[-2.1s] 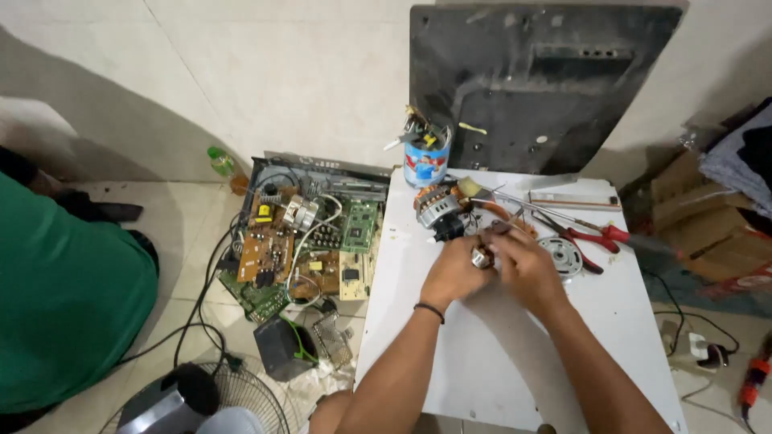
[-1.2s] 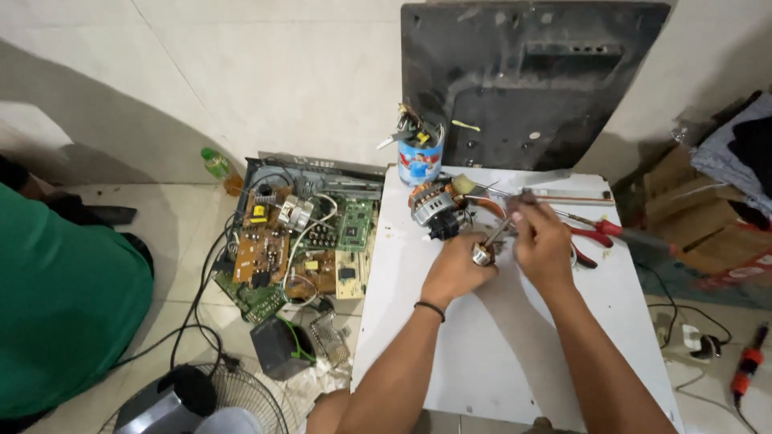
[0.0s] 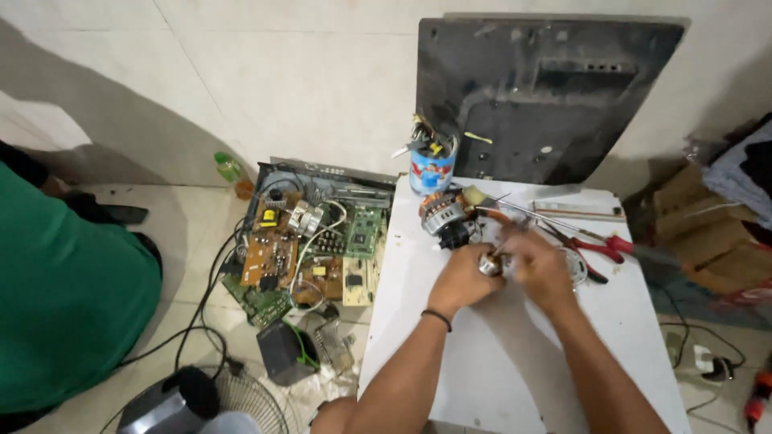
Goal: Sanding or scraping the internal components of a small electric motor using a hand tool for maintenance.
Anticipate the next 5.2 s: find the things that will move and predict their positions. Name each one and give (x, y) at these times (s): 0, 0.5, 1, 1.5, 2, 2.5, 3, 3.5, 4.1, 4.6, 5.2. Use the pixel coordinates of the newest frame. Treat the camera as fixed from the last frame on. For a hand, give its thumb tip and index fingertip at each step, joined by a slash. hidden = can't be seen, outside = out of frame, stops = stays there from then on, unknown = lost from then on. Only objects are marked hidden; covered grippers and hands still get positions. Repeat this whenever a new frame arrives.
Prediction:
folded brown sandpaper: (510, 231) (508, 237) (500, 241) (499, 237) (515, 223) (531, 219) (527, 219) (502, 237) (500, 235) (515, 228) (494, 243)
right hand: (509, 252)/(504, 244) (502, 253)/(496, 247) (494, 256)/(487, 251) (491, 258)/(486, 250) (516, 247)/(511, 248) (529, 229)/(522, 225) (522, 231)/(516, 231) (498, 253)/(493, 251) (492, 246)/(486, 245) (512, 244)/(507, 242) (487, 255)/(479, 249)

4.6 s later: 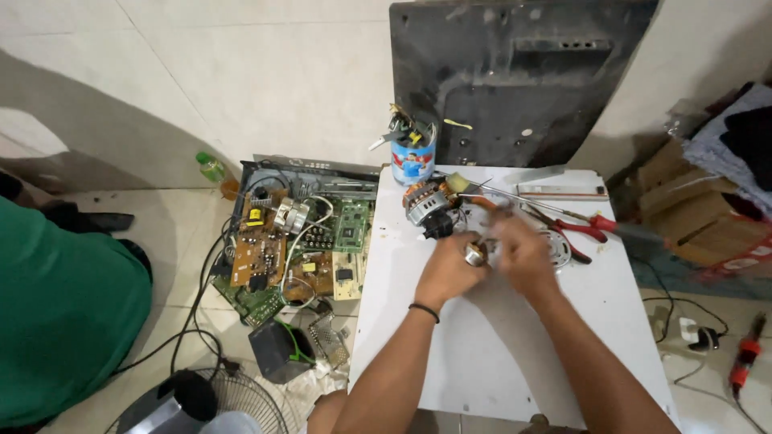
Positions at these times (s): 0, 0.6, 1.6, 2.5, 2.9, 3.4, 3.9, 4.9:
folded brown sandpaper: (499, 216) (479, 232) (486, 226) (495, 218) (503, 216) (512, 209) (517, 205) (499, 215)
left hand: (487, 272)/(483, 251) (482, 270)/(474, 256) (487, 268)/(477, 257) (487, 274)/(480, 265) (484, 276)/(480, 262) (490, 276)/(481, 268) (492, 273)/(484, 266) (482, 277)/(479, 260)
right hand: (498, 232)/(492, 231) (473, 245)/(465, 239) (477, 239)/(474, 235) (497, 238)/(489, 234) (503, 229)/(495, 233) (508, 218)/(501, 217) (515, 212)/(506, 208) (500, 229)/(494, 225)

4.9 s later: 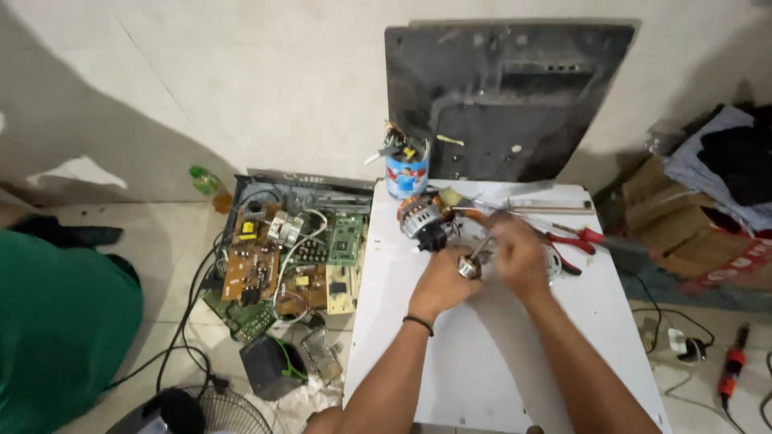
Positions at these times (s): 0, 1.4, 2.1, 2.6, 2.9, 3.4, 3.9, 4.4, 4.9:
folded brown sandpaper: (497, 221) (506, 215) (498, 224) (485, 230) (493, 225) (477, 236) (490, 229) (509, 219) (513, 219)
left hand: (479, 282)/(476, 265) (479, 282)/(474, 267) (482, 284)/(474, 272) (482, 283)/(476, 272) (479, 284)/(473, 274) (474, 275)/(467, 268) (478, 274)/(470, 260) (476, 288)/(467, 280) (478, 291)/(468, 284)
right hand: (497, 235)/(491, 231) (503, 225)/(494, 222) (498, 236)/(492, 234) (486, 247)/(480, 245) (492, 240)/(487, 232) (468, 250)/(463, 243) (488, 245)/(484, 242) (506, 232)/(500, 227) (511, 224)/(501, 221)

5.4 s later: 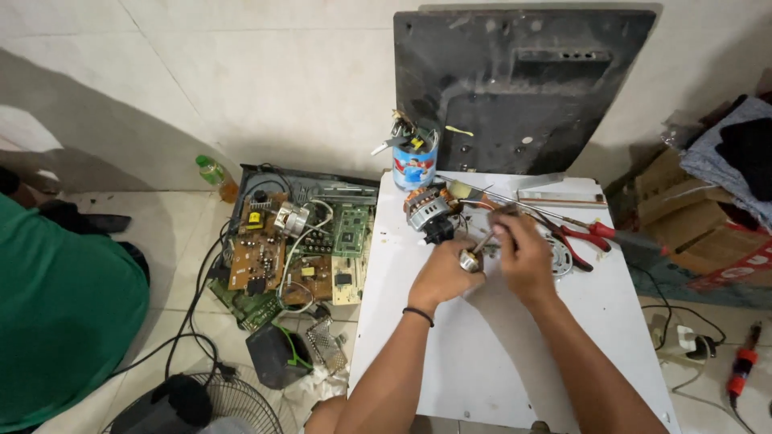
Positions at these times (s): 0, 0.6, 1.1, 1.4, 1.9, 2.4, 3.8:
folded brown sandpaper: (502, 216) (483, 228) (492, 221) (478, 234) (496, 217) (502, 212) (476, 234)
right hand: (496, 226)/(492, 220) (486, 249)/(480, 240) (489, 237)/(485, 232) (474, 251)/(472, 248) (493, 235)/(489, 229) (496, 225)/(490, 220) (470, 252)/(467, 246)

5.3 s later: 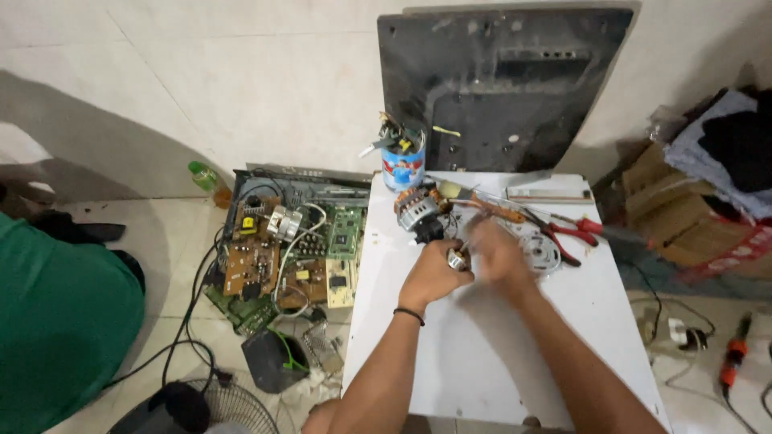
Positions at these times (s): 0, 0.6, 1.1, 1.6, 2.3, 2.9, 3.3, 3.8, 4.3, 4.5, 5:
metal motor rotor with shaft: (457, 258) (459, 263) (465, 268) (471, 268) (470, 269) (471, 268) (468, 264) (462, 260) (456, 249) (460, 248) (464, 254)
folded brown sandpaper: (475, 225) (471, 239) (515, 229) (520, 224) (514, 227) (499, 228) (497, 228) (504, 237) (506, 230) stops
left hand: (472, 276)/(464, 267) (475, 282)/(464, 274) (486, 287)/(481, 278) (490, 279)/(482, 274) (492, 284)/(484, 277) (486, 273)/(479, 259) (491, 280)/(478, 257) (481, 273)/(477, 263) (472, 259)/(468, 242) (474, 254)/(467, 241) (480, 266)/(472, 246)
right hand: (476, 244)/(471, 235) (465, 253)/(462, 252) (525, 210)/(535, 184) (511, 223)/(509, 219) (508, 232)/(508, 222) (479, 254)/(477, 246) (485, 253)/(478, 247) (498, 244)/(518, 195) (514, 220)/(513, 210) (513, 222)/(514, 218) (499, 230)/(503, 226)

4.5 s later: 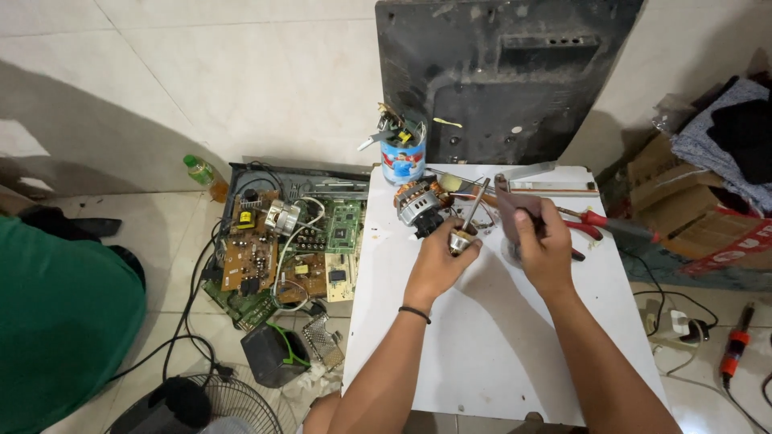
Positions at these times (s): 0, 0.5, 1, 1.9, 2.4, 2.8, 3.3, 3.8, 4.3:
folded brown sandpaper: (513, 212) (508, 216) (514, 218) (535, 233) (532, 234) (517, 224) (500, 210) (493, 216) (480, 222)
left hand: (475, 244)/(467, 231) (481, 257)/(472, 236) (484, 249)/(473, 227) (476, 248)/(474, 237) (478, 247)/(474, 238) (477, 248)/(472, 237) (483, 258)/(474, 242) (479, 266)/(468, 255) (477, 270)/(471, 257)
right hand: (515, 212)/(516, 207) (501, 220)/(506, 216) (507, 218)/(519, 205) (554, 200)/(532, 207) (551, 206)/(514, 207) (524, 207)/(510, 205) (497, 223)/(506, 202) (484, 232)/(484, 219) (489, 239)/(482, 229)

